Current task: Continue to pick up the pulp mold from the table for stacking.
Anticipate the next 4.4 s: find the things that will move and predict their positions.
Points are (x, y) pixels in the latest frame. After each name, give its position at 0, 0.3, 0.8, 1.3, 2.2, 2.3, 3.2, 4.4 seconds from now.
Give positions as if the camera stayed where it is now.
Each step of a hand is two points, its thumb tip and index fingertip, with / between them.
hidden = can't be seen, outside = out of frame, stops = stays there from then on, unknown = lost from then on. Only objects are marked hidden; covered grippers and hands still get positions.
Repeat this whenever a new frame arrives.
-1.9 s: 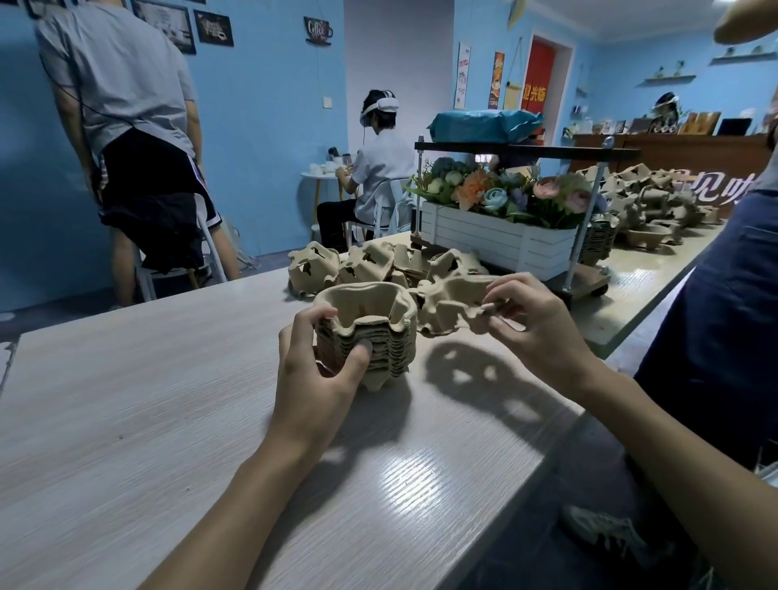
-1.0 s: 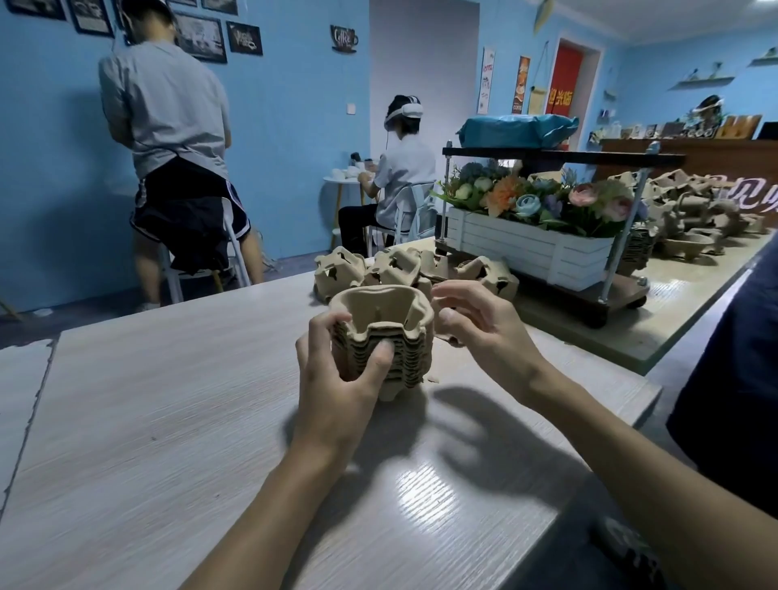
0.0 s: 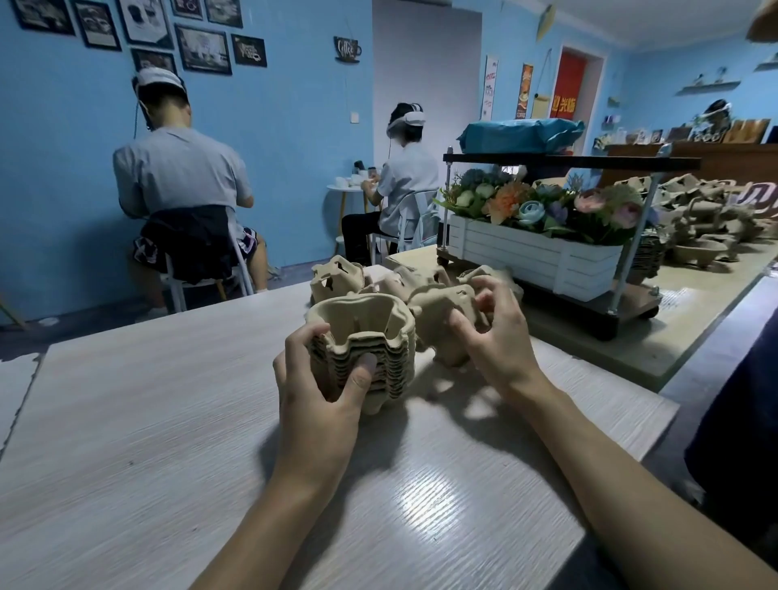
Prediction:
stack of nested pulp molds: (363, 348) (363, 349) (362, 352) (363, 350) (337, 350) (314, 343) (283, 343) (260, 347)
brown pulp mold: (445, 319) (467, 289) (453, 325) (474, 301) (336, 313) hidden hidden hidden
brown pulp mold: (396, 283) (396, 283) (396, 283) (396, 283) (396, 283) (396, 283) (359, 284) (319, 338)
left hand: (371, 360)/(336, 327) (369, 361)/(336, 329) (369, 362)/(336, 329) (368, 359)/(337, 328) (335, 358)/(310, 323) (314, 354)/(285, 321) (285, 355)/(253, 329) (252, 353)/(226, 327)
right hand: (449, 311)/(467, 280) (451, 307)/(489, 270) (448, 338)/(455, 282) (457, 283)/(491, 272) (364, 309)/(365, 293) (386, 300)/(386, 288) (370, 313)/(384, 310) (330, 354)/(335, 351)

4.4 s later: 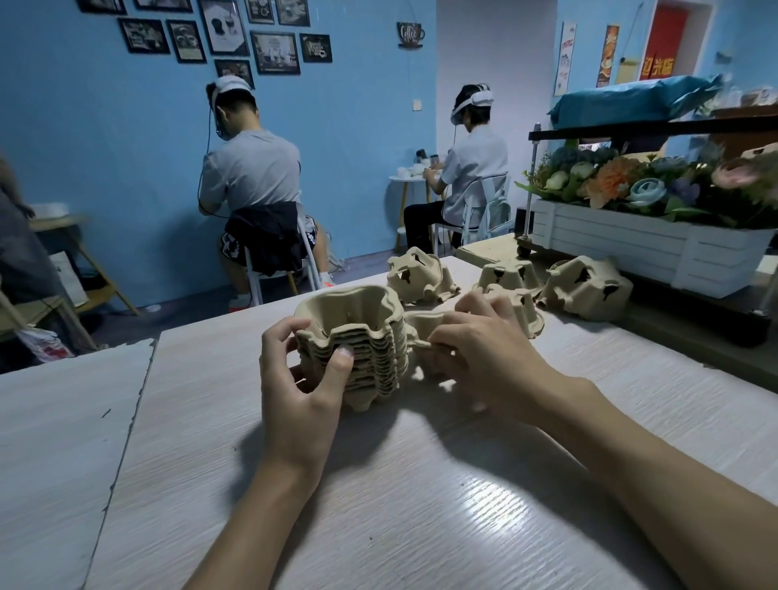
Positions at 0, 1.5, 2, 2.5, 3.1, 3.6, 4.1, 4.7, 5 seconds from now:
stack of nested pulp molds: (353, 344) (400, 350) (388, 341) (388, 340) (389, 340) (389, 340) (385, 343) (356, 324) (355, 323)
brown pulp mold: (432, 341) (394, 303) hidden hidden hidden hidden hidden hidden hidden
brown pulp mold: (518, 311) (518, 311) (493, 313) (476, 321) (482, 321) (456, 238) (381, 301) hidden hidden
left hand: (346, 349)/(320, 323) (406, 352)/(348, 295) (385, 353)/(345, 312) (387, 351)/(345, 310) (384, 353)/(345, 310) (390, 349)/(347, 310) (392, 345)/(332, 290) (355, 349)/(319, 298) (356, 348)/(319, 297)
right hand: (417, 352)/(422, 348) (433, 305)/(417, 306) (484, 303)/(497, 270) (476, 311)/(480, 273) (468, 341)/(467, 270) (465, 237)/(482, 224) (399, 300)/(395, 279) (427, 290)/(429, 275) (422, 291)/(426, 281)

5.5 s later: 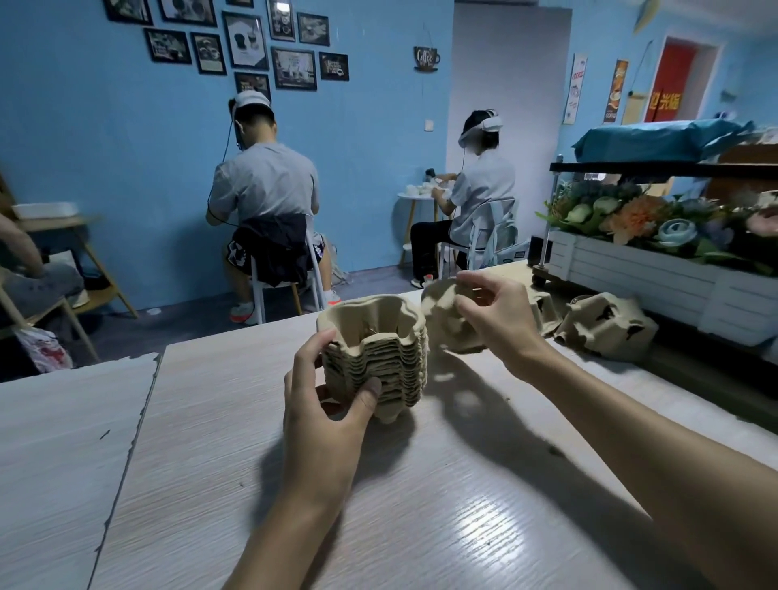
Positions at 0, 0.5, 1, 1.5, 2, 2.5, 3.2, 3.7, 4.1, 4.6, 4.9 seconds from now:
stack of nested pulp molds: (374, 356) (371, 360) (372, 361) (383, 366) (381, 363) (382, 357) (389, 363) (391, 364) (394, 365) (429, 376) (430, 368)
brown pulp mold: (455, 314) (461, 367) (466, 324) (386, 294) (374, 327) hidden hidden hidden hidden hidden hidden
brown pulp mold: hidden (445, 322) (445, 322) (445, 322) (445, 322) (444, 309) (500, 340) (501, 357) (501, 328) (460, 309) (454, 326)
left hand: (375, 380)/(339, 330) (370, 379)/(336, 335) (370, 381)/(337, 335) (380, 383)/(322, 326) (375, 387)/(342, 320) (375, 386)/(344, 324) (384, 386)/(360, 338) (382, 385)/(358, 339) (387, 388)/(361, 342) (426, 404)/(371, 329) (429, 408)/(361, 320)
right hand: (458, 299)/(456, 275) (475, 389)/(462, 334) (507, 349)/(497, 337) (433, 306)/(417, 304) (441, 302)/(433, 290) (436, 304)/(444, 286) (495, 334)/(505, 305) (488, 349)/(501, 324) (501, 338)/(503, 332) (492, 313)/(478, 291) (476, 325)/(460, 307)

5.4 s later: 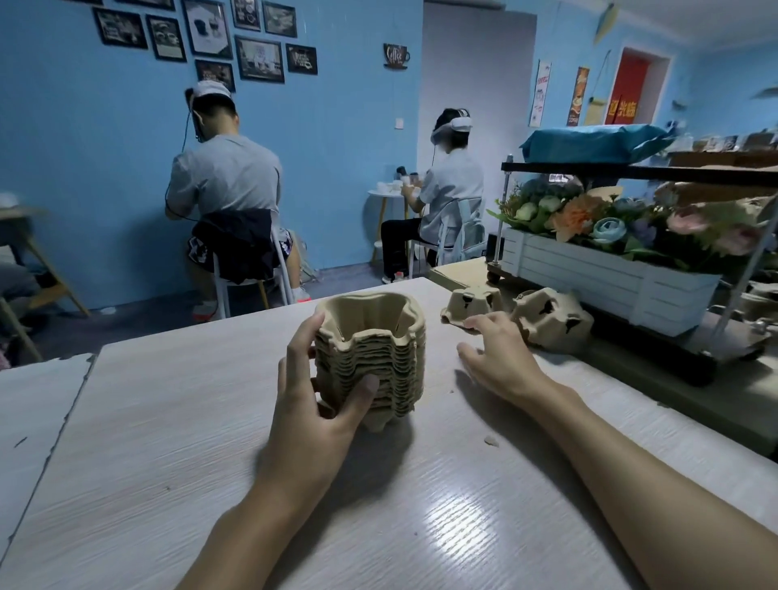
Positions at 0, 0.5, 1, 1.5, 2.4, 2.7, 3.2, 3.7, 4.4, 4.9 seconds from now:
stack of nested pulp molds: (371, 358) (369, 357) (367, 359) (368, 359) (370, 362) (369, 361) (367, 364) (375, 359) (392, 357) (390, 356)
brown pulp mold: (473, 307) (464, 306) (463, 312) (460, 310) (452, 352) (453, 351) (370, 277) (367, 318) hidden hidden
brown pulp mold: (552, 319) (552, 319) (552, 319) (552, 319) (552, 319) (552, 319) (552, 319) (540, 319) (511, 319) (497, 335)
right hand: (460, 344)/(465, 323) (455, 306)/(464, 288) (452, 304)/(458, 289) (468, 323)/(479, 277) (453, 369)/(468, 342) (462, 365)/(466, 352) (391, 307)/(404, 286) (503, 317)/(521, 302) (521, 320)/(544, 296) (482, 366)/(494, 295)

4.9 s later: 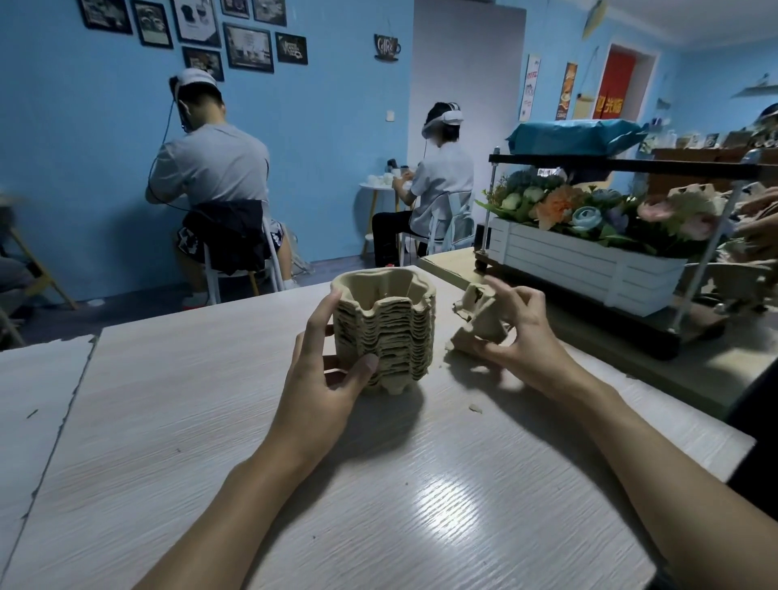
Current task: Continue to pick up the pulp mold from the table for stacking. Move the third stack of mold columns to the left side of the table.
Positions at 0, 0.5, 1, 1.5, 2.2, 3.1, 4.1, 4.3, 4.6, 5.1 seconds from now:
stack of nested pulp molds: (383, 328) (383, 330) (381, 327) (383, 327) (383, 327) (382, 331) outside hidden hidden hidden
brown pulp mold: (483, 316) (457, 245) (380, 285) hidden hidden hidden hidden hidden hidden hidden
brown pulp mold: hidden (477, 308) (477, 308) (477, 303) (472, 302) (374, 253) hidden hidden hidden hidden
left hand: (375, 355)/(342, 287) (374, 354)/(341, 289) (376, 352)/(326, 284) (376, 354)/(338, 287) (376, 354)/(338, 287) (374, 351)/(332, 286) outside unknown
right hand: (468, 343)/(479, 277) (460, 238)/(488, 229) (416, 255)/(415, 237) (467, 294)/(488, 280) (463, 316)/(490, 260) (387, 260)/(405, 240) outside unknown

